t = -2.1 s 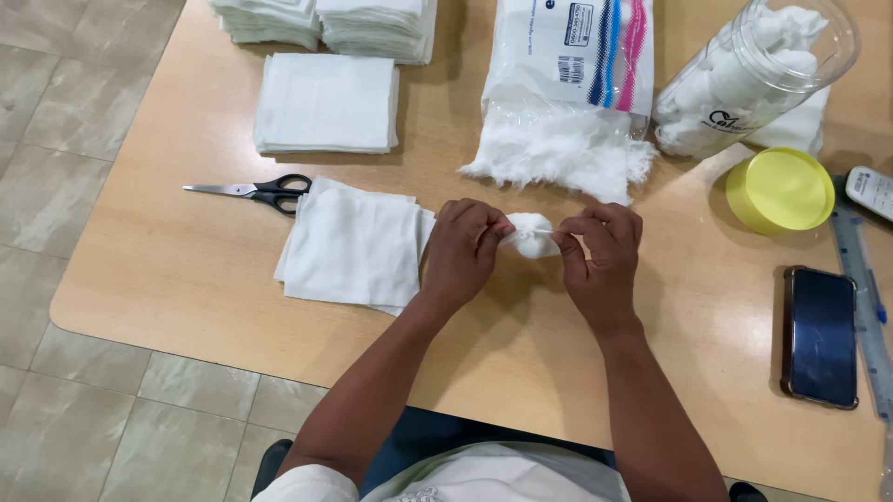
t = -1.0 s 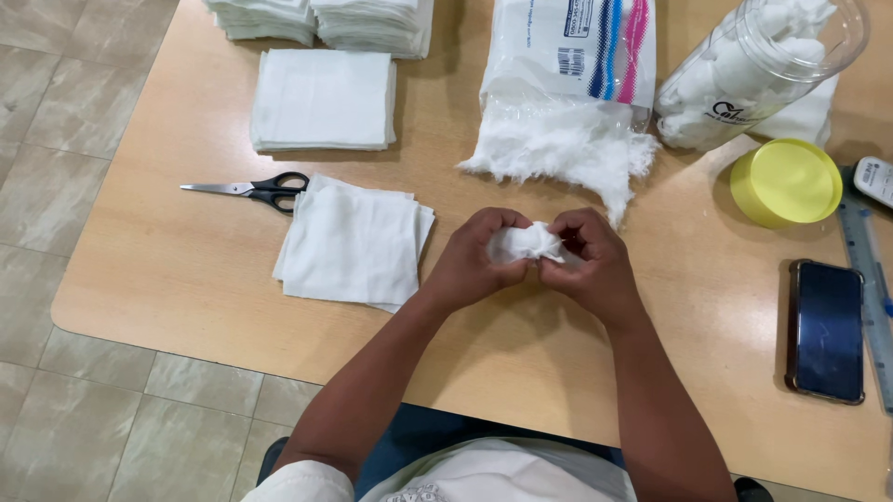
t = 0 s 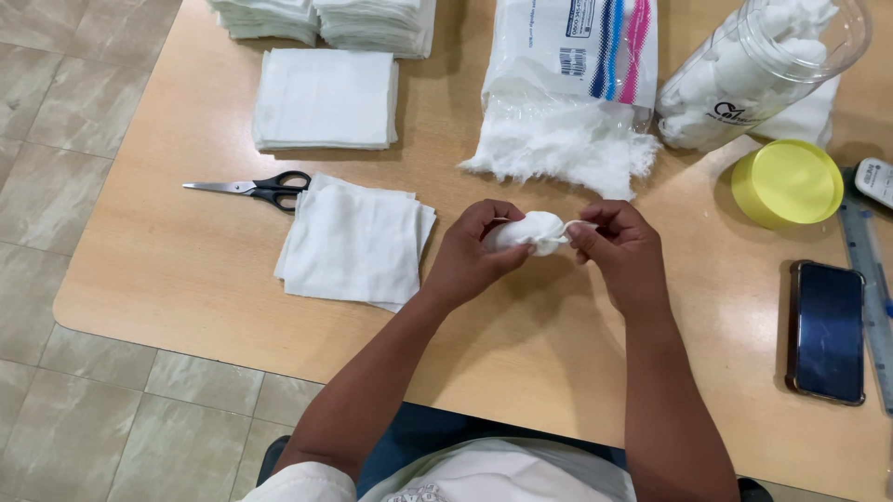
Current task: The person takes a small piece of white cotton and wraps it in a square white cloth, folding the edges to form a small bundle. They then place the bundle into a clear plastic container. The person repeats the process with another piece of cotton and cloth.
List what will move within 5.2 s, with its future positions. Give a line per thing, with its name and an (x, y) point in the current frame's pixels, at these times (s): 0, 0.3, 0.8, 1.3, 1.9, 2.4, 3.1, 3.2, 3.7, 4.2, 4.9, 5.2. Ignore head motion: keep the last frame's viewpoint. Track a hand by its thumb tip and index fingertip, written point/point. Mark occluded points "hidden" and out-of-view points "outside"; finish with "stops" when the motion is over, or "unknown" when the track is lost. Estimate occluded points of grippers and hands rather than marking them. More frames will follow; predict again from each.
white gauze-wrapped cotton bundle: (532, 231) (532, 232) (534, 252) (530, 247) (518, 252) (536, 265) (515, 248) (518, 251) (525, 264) (524, 256) (506, 221) (494, 211)
left hand: (528, 249)/(518, 221) (531, 250)/(521, 212) (549, 268)/(532, 220) (545, 254)/(541, 228) (536, 246)/(530, 237) (550, 287)/(546, 257) (524, 247)/(523, 242) (537, 251)/(530, 243) (541, 277)/(536, 256) (541, 259)/(534, 244) (524, 228)/(517, 204) (506, 205)/(500, 196)
right hand: (575, 230)/(587, 218) (609, 206)/(611, 199) (576, 223)/(577, 214) (571, 235)/(583, 230) (568, 233)/(574, 232) (585, 221)/(586, 224) (555, 241)/(561, 225) (538, 256)/(541, 229) (537, 247)/(542, 246) (554, 237)/(562, 227) (537, 251)/(542, 242) (534, 266)/(527, 268)

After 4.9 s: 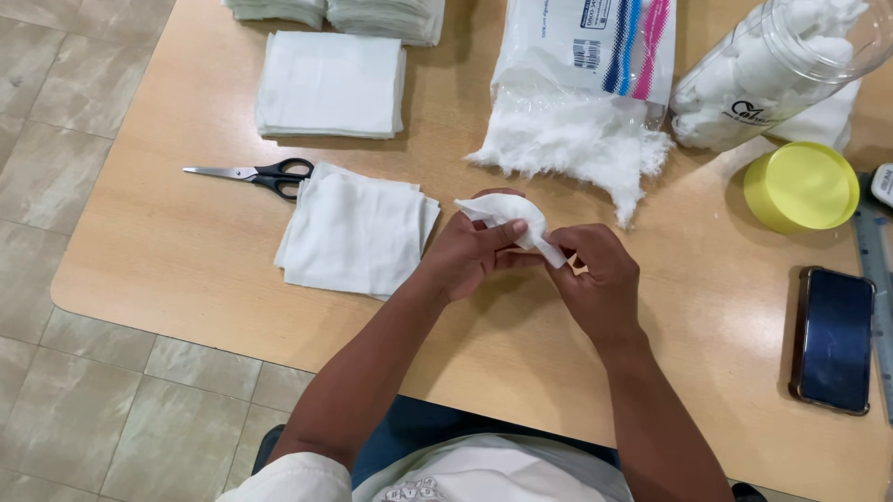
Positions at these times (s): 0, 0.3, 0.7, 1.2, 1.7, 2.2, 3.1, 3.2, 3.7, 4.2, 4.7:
white gauze-wrapped cotton bundle: (512, 216) (501, 206) (512, 223) (505, 222) (501, 216) (491, 203) (525, 267) (526, 269) (525, 282) (537, 275) (552, 263)
left hand: (531, 224)/(524, 199) (513, 199)/(508, 190) (537, 232)/(520, 204) (533, 238)/(518, 201) (510, 240)/(510, 232) (511, 218)/(505, 202) (524, 246)/(534, 231) (527, 250)/(536, 235) (525, 248)/(528, 255) (545, 263)/(543, 256) (547, 251)/(560, 244)
right hand: (543, 248)/(549, 239) (539, 263)/(532, 265) (546, 237)/(558, 222) (538, 238)/(543, 236) (536, 250)/(537, 254) (544, 256)/(555, 249) (532, 264)/(528, 260) (531, 266)/(527, 260) (534, 266)/(537, 261) (558, 240)/(561, 239) (574, 230)/(573, 229)

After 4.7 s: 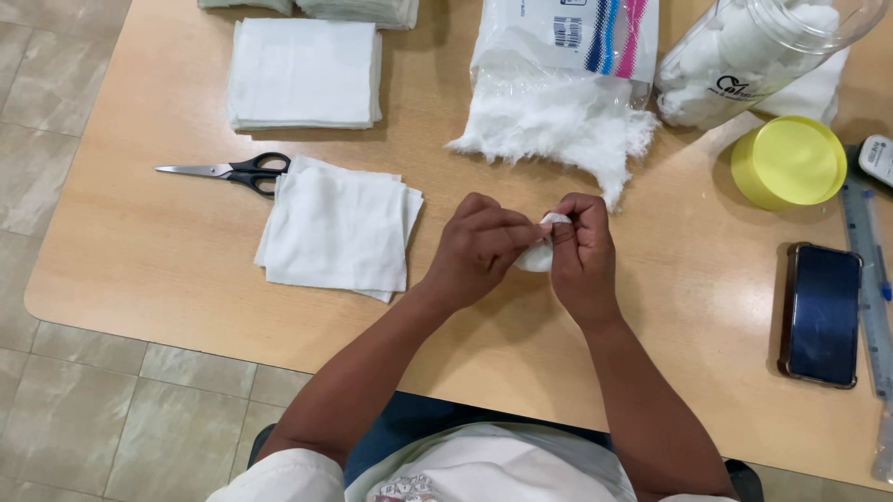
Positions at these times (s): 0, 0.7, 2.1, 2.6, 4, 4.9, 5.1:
white gauze-wrapped cotton bundle: (539, 250) (521, 216) (500, 232) (499, 210) (529, 255) (528, 217) (525, 218)
left hand: (533, 237)/(545, 230) (522, 234)/(524, 239) (505, 208)/(497, 213) (472, 183)/(473, 192) (531, 236)/(539, 229) (514, 216)/(518, 223) (519, 218)/(518, 224)
right hand: (561, 214)/(559, 213) (540, 241)/(550, 211) (508, 238)/(513, 243) (517, 233)/(518, 238) (544, 221)/(538, 221) (523, 231)/(536, 218) (523, 232)/(545, 226)

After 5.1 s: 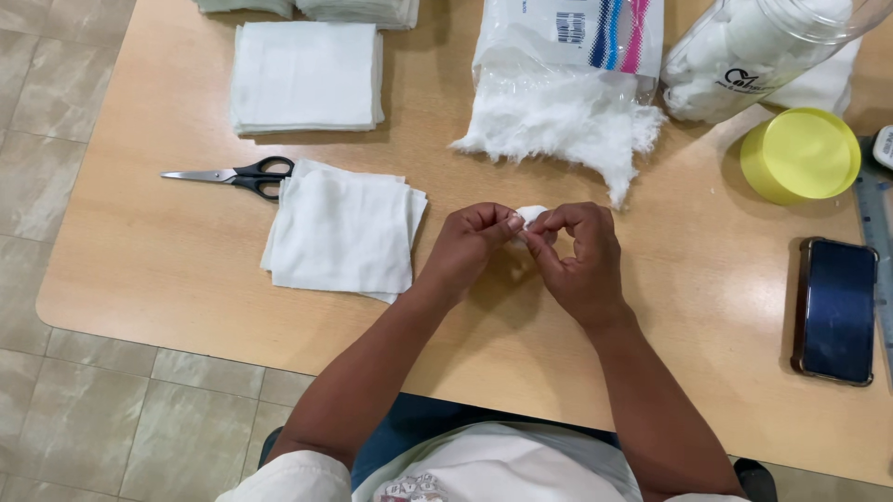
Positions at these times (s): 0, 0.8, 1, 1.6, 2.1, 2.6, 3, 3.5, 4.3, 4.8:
left hand: (524, 219)/(524, 225) (518, 219)/(499, 185) (535, 230)/(521, 191) (526, 226)/(518, 190) (528, 231)/(520, 183) (538, 250)/(543, 207) (534, 244)/(532, 197) (520, 233)/(528, 203) (519, 238)/(519, 214) (524, 239)/(514, 207)
right hand: (529, 233)/(550, 227) (533, 232)/(553, 234) (525, 242)/(547, 236) (525, 242)/(530, 228) (533, 234)/(551, 223) (544, 245)/(561, 221) (546, 236)/(567, 221) (540, 238)/(556, 231) (538, 239)/(547, 227) (544, 245)/(578, 218)

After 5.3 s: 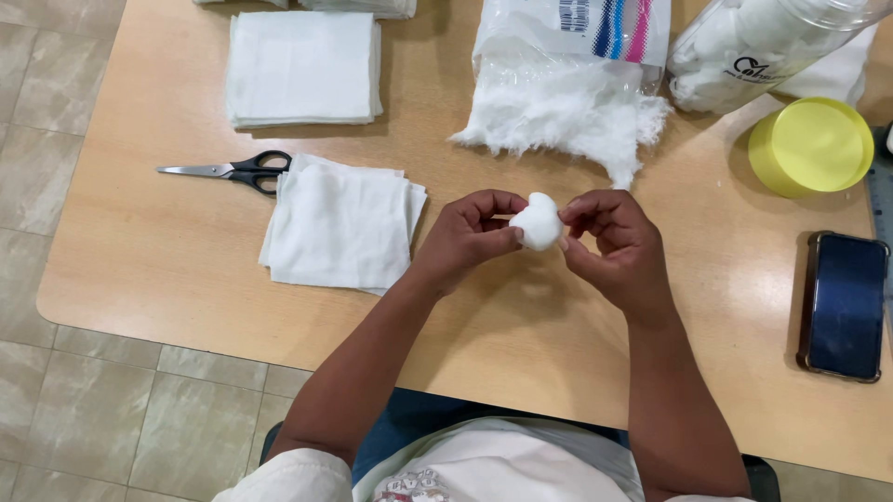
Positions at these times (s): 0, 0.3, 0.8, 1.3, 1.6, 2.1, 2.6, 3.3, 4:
white gauze-wrapped cotton bundle: (537, 223) (540, 227) (528, 229) (530, 220) (532, 230) (543, 200) (537, 212) (536, 219) (528, 227)
left hand: (524, 236)/(523, 210) (524, 241)/(526, 218) (516, 223)/(512, 222) (522, 221)/(511, 205) (531, 232)/(524, 223) (533, 221)/(516, 177) (533, 232)/(525, 188) (537, 236)/(534, 199) (535, 242)/(531, 207)
right hand: (558, 242)/(578, 208) (557, 245)/(573, 219) (548, 234)/(577, 246) (544, 230)/(573, 245) (545, 232)/(571, 247) (562, 213)/(594, 231) (571, 213)/(575, 200) (559, 220)/(565, 217) (547, 223)/(556, 221)

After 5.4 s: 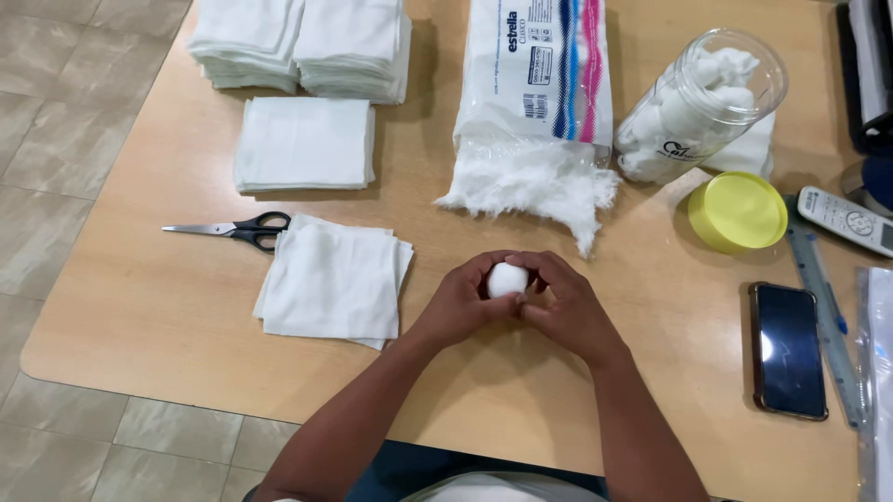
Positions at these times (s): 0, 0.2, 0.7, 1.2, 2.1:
white gauze-wrapped cotton bundle: (507, 280) (523, 265) (502, 266) (479, 267) (744, 83)
left hand: (523, 301)/(517, 258) (518, 293)/(511, 243) (506, 282)/(503, 253) (501, 266)/(503, 250) (495, 270)/(507, 254)
right hand: (509, 302)/(515, 260) (511, 292)/(538, 248) (497, 297)/(510, 251) (492, 288)/(500, 254) (735, 66)/(735, 46)

